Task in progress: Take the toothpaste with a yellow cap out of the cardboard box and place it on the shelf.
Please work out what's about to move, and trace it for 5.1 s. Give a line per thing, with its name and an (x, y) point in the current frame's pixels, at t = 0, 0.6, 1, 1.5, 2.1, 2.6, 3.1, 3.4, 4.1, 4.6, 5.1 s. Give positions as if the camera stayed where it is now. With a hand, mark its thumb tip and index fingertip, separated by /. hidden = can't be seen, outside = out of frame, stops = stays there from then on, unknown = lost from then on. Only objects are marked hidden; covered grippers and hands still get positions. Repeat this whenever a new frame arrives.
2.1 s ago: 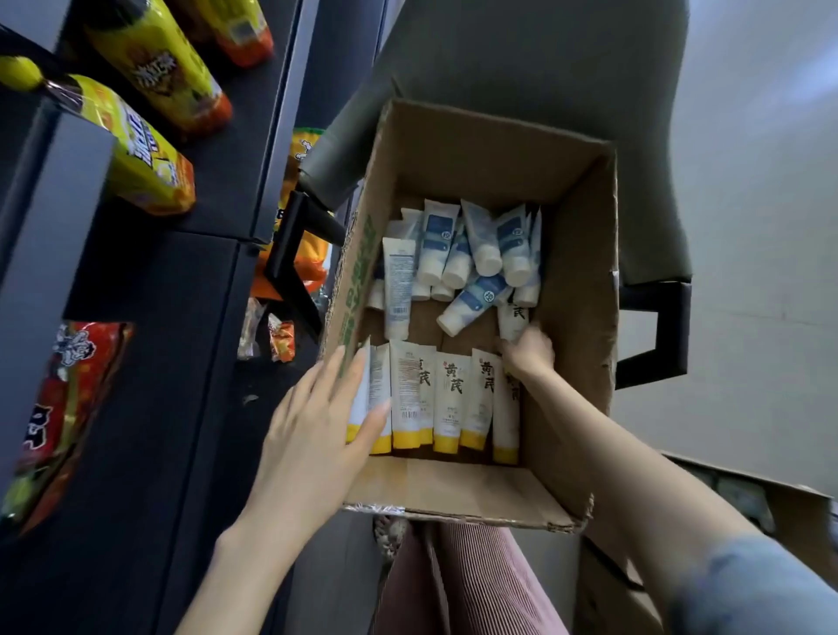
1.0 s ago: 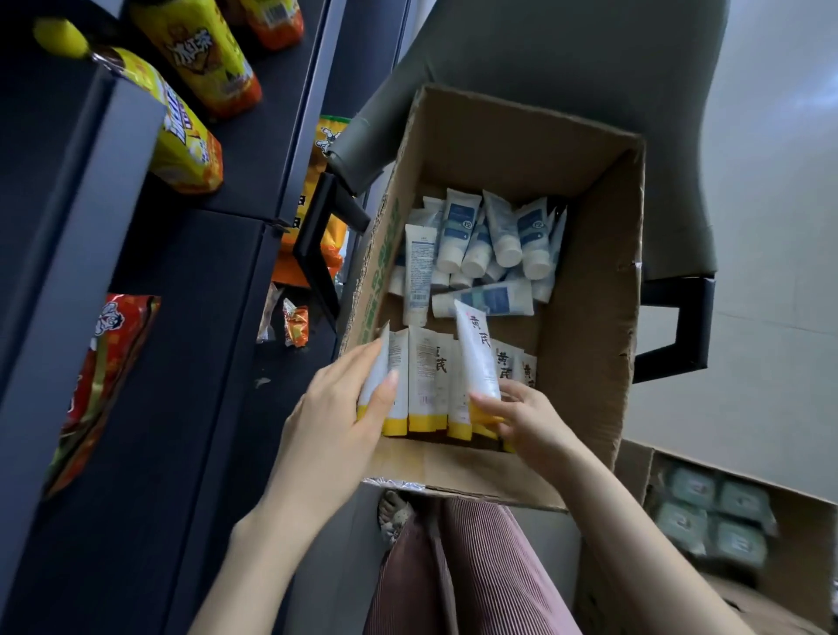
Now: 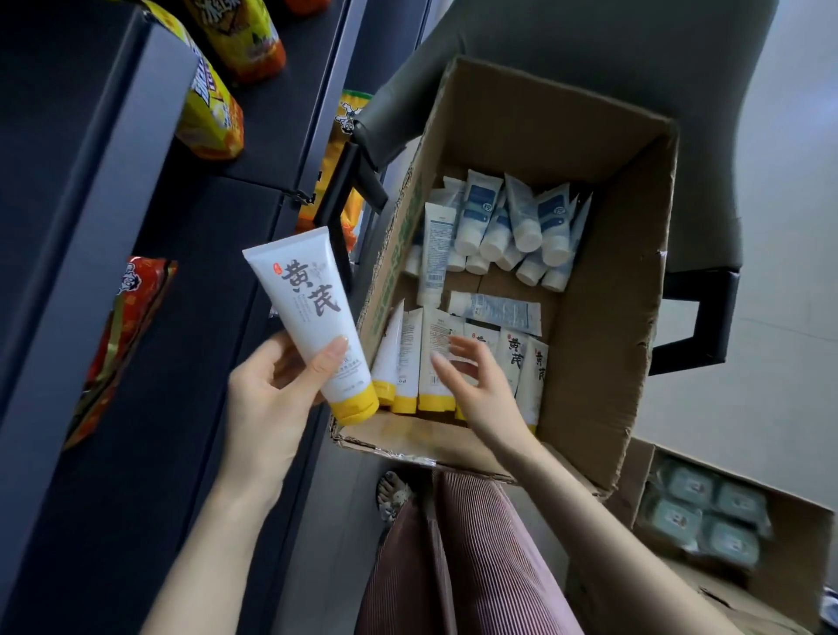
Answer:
white tube with yellow cap: (313, 325) (304, 351) (240, 383) hidden hidden hidden hidden hidden hidden hidden hidden
white tube with yellow cap: (435, 360) (431, 358) (429, 351) (335, 524) hidden hidden hidden hidden hidden hidden hidden
left hand: (339, 346)/(332, 324) (328, 370)/(321, 350) (268, 412)/(258, 377) unknown
right hand: (430, 355)/(442, 333) (405, 385)/(442, 354) (412, 375)/(430, 338) (361, 490)/(329, 345) unknown

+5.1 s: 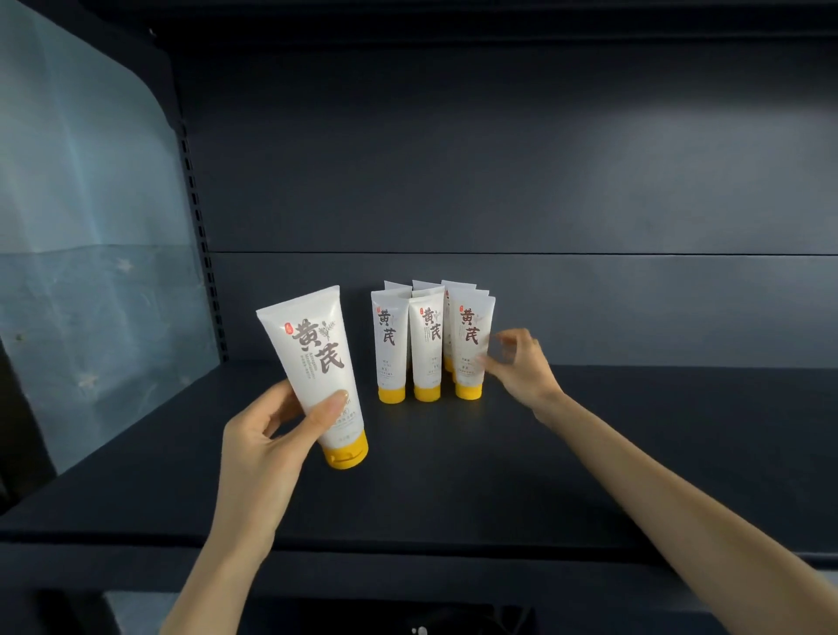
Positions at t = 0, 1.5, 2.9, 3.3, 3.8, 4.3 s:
white tube with yellow cap: (319, 377) (375, 338) (386, 361) (386, 361) (386, 361) hidden
left hand: (340, 402)/(335, 371) (270, 495)/(259, 416) (305, 529)/(301, 438) (418, 583)/(381, 461) outside/(702, 606) outside
right hand: (479, 355)/(497, 335) (352, 365)/(385, 322) (487, 459)/(512, 394) (725, 594)/(746, 486) outside unknown

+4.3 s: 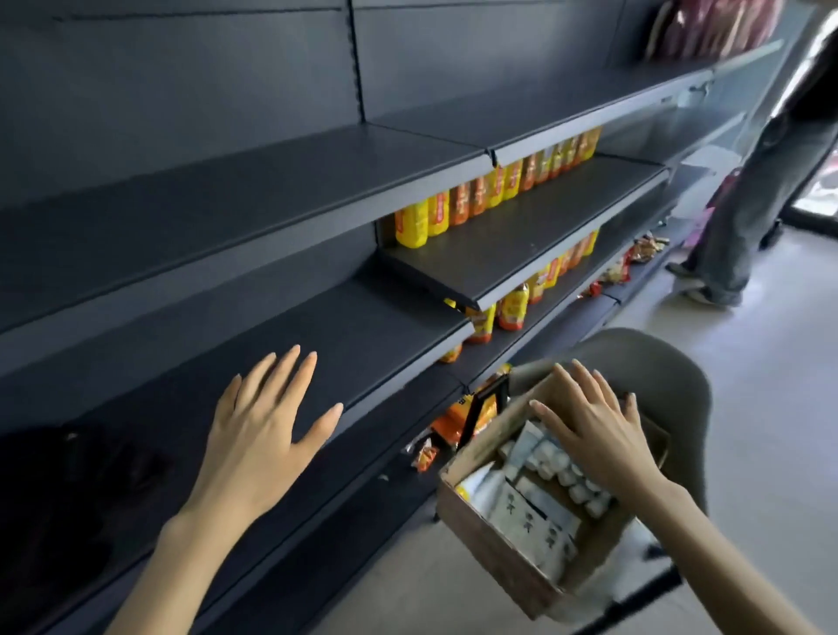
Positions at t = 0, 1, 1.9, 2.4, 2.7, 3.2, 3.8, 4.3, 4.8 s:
white tube with yellow cap: (474, 482) (474, 482) (471, 485) (470, 485) (477, 484) (498, 437) (452, 444) (443, 435) (439, 429)
left hand: (341, 403)/(310, 359) (463, 419)/(458, 397) (461, 443)/(456, 426) (466, 446)/(461, 431) (468, 444)/(464, 429) (486, 449)/(488, 443) (450, 457)/(452, 452) (446, 456)/(446, 437) (441, 448)/(443, 430)
right hand: (536, 403)/(554, 359) (507, 482)/(531, 479) (468, 477)/(478, 485) (464, 481)/(474, 486) (475, 481)/(473, 487) (492, 452)/(492, 438) (481, 476)/(484, 471) (473, 494)/(491, 498) (465, 494)/(481, 492)

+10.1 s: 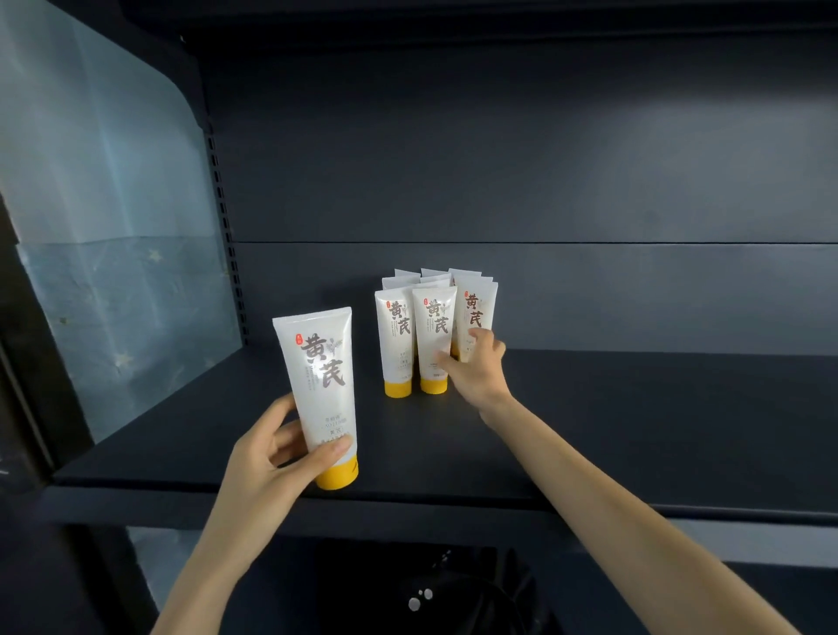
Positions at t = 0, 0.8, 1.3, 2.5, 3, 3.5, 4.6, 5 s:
white tube with yellow cap: (322, 397) (472, 398) (498, 343) (475, 331) (475, 331) (475, 331) hidden hidden
left hand: (346, 453)/(331, 392) (479, 446)/(463, 402) (392, 461)/(362, 393) (354, 498)/(335, 416) (475, 564)/(436, 456) outside outside outside
right hand: (434, 350)/(468, 326) (472, 396)/(490, 360) (487, 330)/(510, 315) (577, 414)/(605, 364) outside outside unknown

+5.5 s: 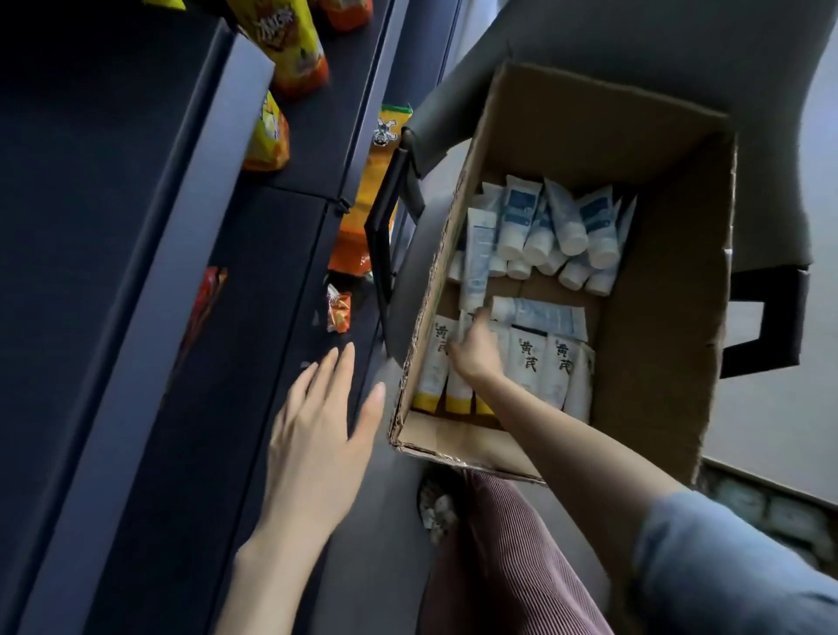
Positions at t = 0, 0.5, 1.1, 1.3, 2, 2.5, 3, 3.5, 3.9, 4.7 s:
white tube with yellow cap: (461, 365) (459, 365) (498, 348) (480, 373) (364, 359) (339, 366) (329, 380) (225, 462) hidden hidden
white tube with yellow cap: (433, 364) (433, 364) (433, 364) (433, 364) (433, 364) (435, 360) (493, 355) (532, 371) (684, 555) hidden
left hand: (379, 389)/(348, 333) (371, 376)/(358, 332) (488, 375)/(477, 346) (485, 413)/(468, 360) (382, 392)/(369, 348) (354, 397)/(340, 358) (350, 418)/(330, 375) (259, 509)/(255, 439) unknown
right hand: (450, 337)/(477, 312) (472, 331)/(480, 330) (530, 305)/(530, 290) (516, 328)/(517, 314) (432, 367)/(453, 357) (417, 367)/(436, 358) (483, 350)/(486, 339) (528, 365)/(509, 334) (640, 483)/(592, 341) unknown

